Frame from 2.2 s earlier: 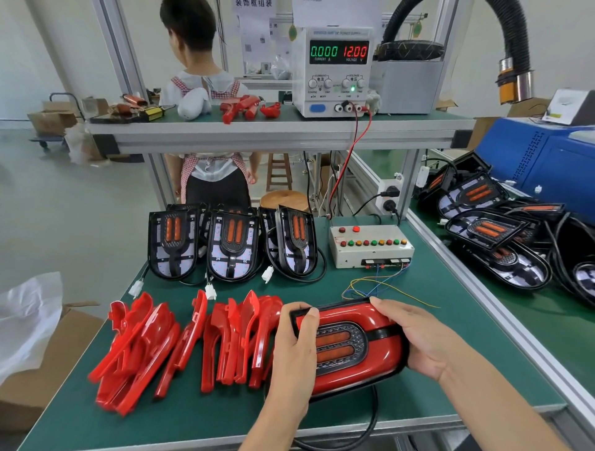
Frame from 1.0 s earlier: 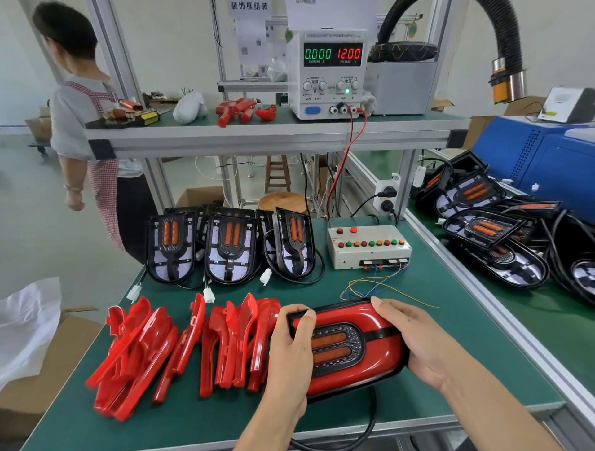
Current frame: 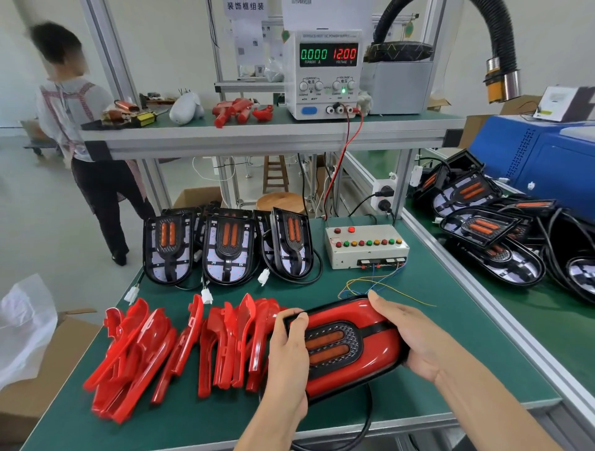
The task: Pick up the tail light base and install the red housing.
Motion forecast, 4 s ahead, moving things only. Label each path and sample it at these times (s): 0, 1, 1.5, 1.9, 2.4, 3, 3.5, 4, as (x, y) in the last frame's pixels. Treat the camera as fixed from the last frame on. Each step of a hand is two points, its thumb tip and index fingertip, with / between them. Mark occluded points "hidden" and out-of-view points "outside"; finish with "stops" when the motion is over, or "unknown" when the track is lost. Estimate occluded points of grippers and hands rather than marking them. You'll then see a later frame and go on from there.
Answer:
right hand: (365, 295)/(352, 311) (364, 300)/(357, 306) (367, 296)/(356, 301) (364, 299)/(353, 305) (361, 296)/(354, 307) (357, 307)/(355, 316) (355, 311)/(353, 321) (372, 295)/(356, 307)

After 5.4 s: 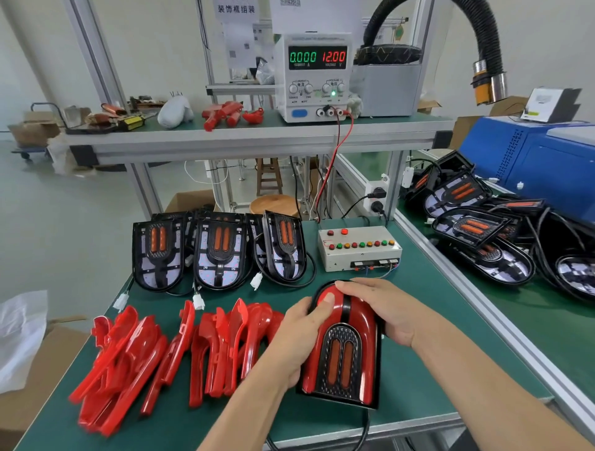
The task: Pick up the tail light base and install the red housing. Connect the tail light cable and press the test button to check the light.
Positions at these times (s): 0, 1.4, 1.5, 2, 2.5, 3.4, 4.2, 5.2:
red and black tail light with cable: (342, 345) (355, 336) (359, 334) (390, 343) (438, 378) (437, 369) (419, 334) (434, 353)
left hand: (333, 293)/(337, 301) (332, 341)/(338, 338) (334, 346)/(341, 334) (359, 369)/(351, 320) (367, 366)/(370, 359) (394, 356)/(399, 335) (424, 406)/(395, 398) (396, 370)/(392, 376)
right hand: (332, 286)/(329, 293) (346, 283)/(343, 283) (349, 281)/(347, 281) (379, 287)/(377, 293) (439, 330)/(433, 342) (432, 318)/(419, 334) (435, 300)/(431, 310) (440, 311)/(448, 326)

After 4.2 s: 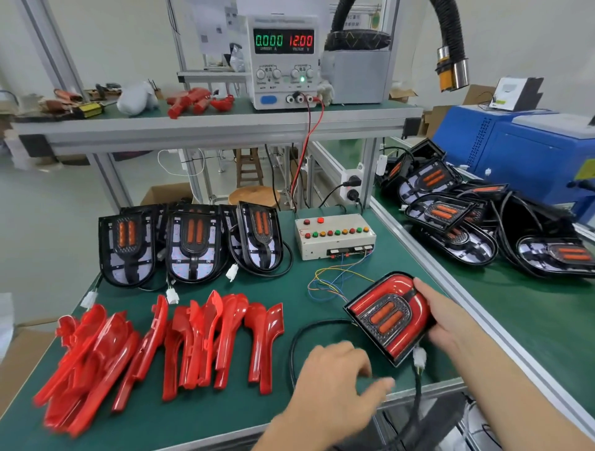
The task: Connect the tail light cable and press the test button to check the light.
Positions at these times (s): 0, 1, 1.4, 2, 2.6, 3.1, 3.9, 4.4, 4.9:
red and black tail light with cable: (390, 315) (403, 332) (402, 336) (398, 339) (397, 339) (396, 339) (396, 339) (404, 333) (400, 334)
colored test wires with white connector: (329, 284) (329, 284) (329, 284) (351, 280) (345, 272) (343, 259) (345, 252) (342, 256) (332, 274)
left hand: (391, 382)/(366, 376) (365, 350)/(362, 356) (359, 313)/(364, 321) (357, 280)/(363, 298) (366, 301)/(363, 304) (358, 260)/(360, 266) (368, 252)/(381, 263) (362, 261)/(376, 266) (338, 285)/(349, 283)
right hand: (405, 283)/(402, 292) (410, 293)/(417, 307) (415, 298)/(430, 318) (382, 281)/(375, 282) (386, 277)/(383, 290) (375, 270)/(372, 284) (370, 258)/(364, 284) (366, 268)/(359, 292) (442, 311)/(456, 327)

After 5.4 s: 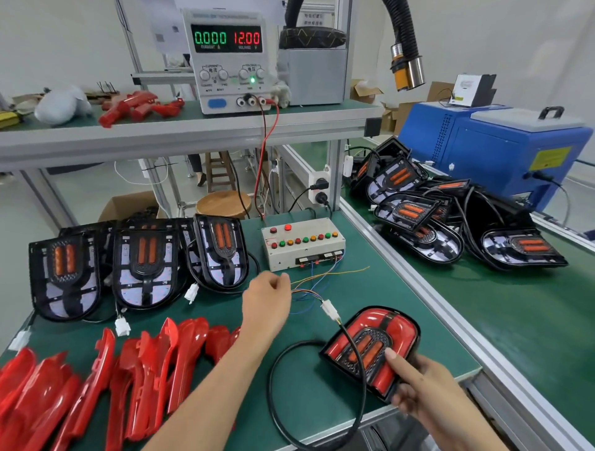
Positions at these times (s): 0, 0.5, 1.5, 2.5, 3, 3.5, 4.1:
red and black tail light with cable: (372, 351) (370, 332) (365, 335) stops
colored test wires with white connector: (306, 290) (316, 282) (304, 293) stops
left hand: (281, 274)/(284, 293) (322, 293)/(325, 301) (275, 267)/(279, 248) (281, 264)/(289, 233) (280, 268)/(292, 239) (278, 265)/(291, 238) (285, 261)/(291, 238)
right hand: (382, 357)/(381, 360) (384, 353)/(380, 339) (378, 363)/(372, 339) stops

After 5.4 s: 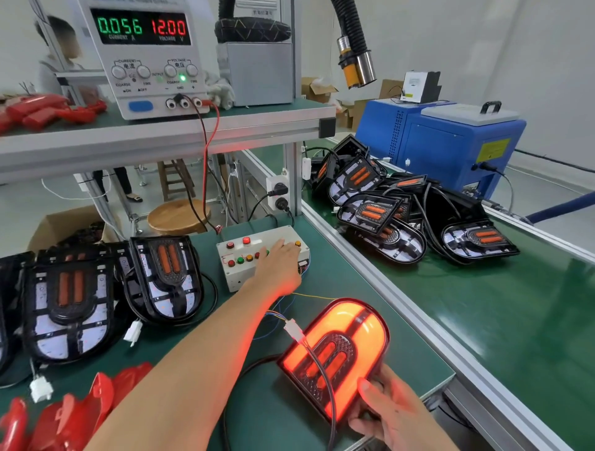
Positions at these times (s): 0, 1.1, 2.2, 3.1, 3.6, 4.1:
red and black tail light with cable: (336, 357) (334, 386) outside stops
colored test wires with white connector: (274, 314) (275, 308) (276, 304) (265, 312) (264, 312) (254, 317)
left hand: (287, 271)/(296, 246) (291, 318)/(278, 353) (289, 310)/(293, 334) (292, 313)/(296, 326) (291, 318)/(297, 324) (283, 318)/(303, 326)
right hand: (353, 389)/(346, 363) (351, 377)/(342, 378) (287, 318)/(315, 332) (290, 317)/(302, 326) (289, 320)/(302, 309) (282, 319)/(289, 331)

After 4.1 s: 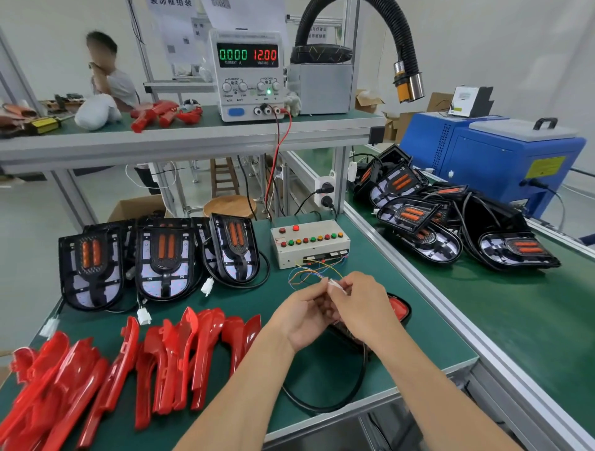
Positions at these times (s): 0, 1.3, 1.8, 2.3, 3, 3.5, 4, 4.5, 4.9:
red and black tail light with cable: (372, 321) (366, 317) (373, 312) (374, 314) (368, 266) (369, 269) (388, 236) (462, 279) (549, 296)
colored test wires with white connector: (311, 273) (311, 277) (300, 285) stops
left hand: (331, 281)/(347, 288) (330, 286)/(328, 293) (345, 282)/(333, 300) (361, 287)/(344, 318) (340, 262)/(350, 278) (339, 260)/(359, 278) (351, 246)/(376, 248) (402, 259)/(408, 281) (447, 253)/(460, 276)
right hand: (330, 282)/(334, 292) (408, 314)/(396, 302) (399, 315)/(392, 315) (427, 327)/(421, 317) (438, 317)/(425, 307) (404, 327)/(372, 311) (392, 318)/(368, 335) (458, 308)/(431, 307) (523, 324)/(509, 315)

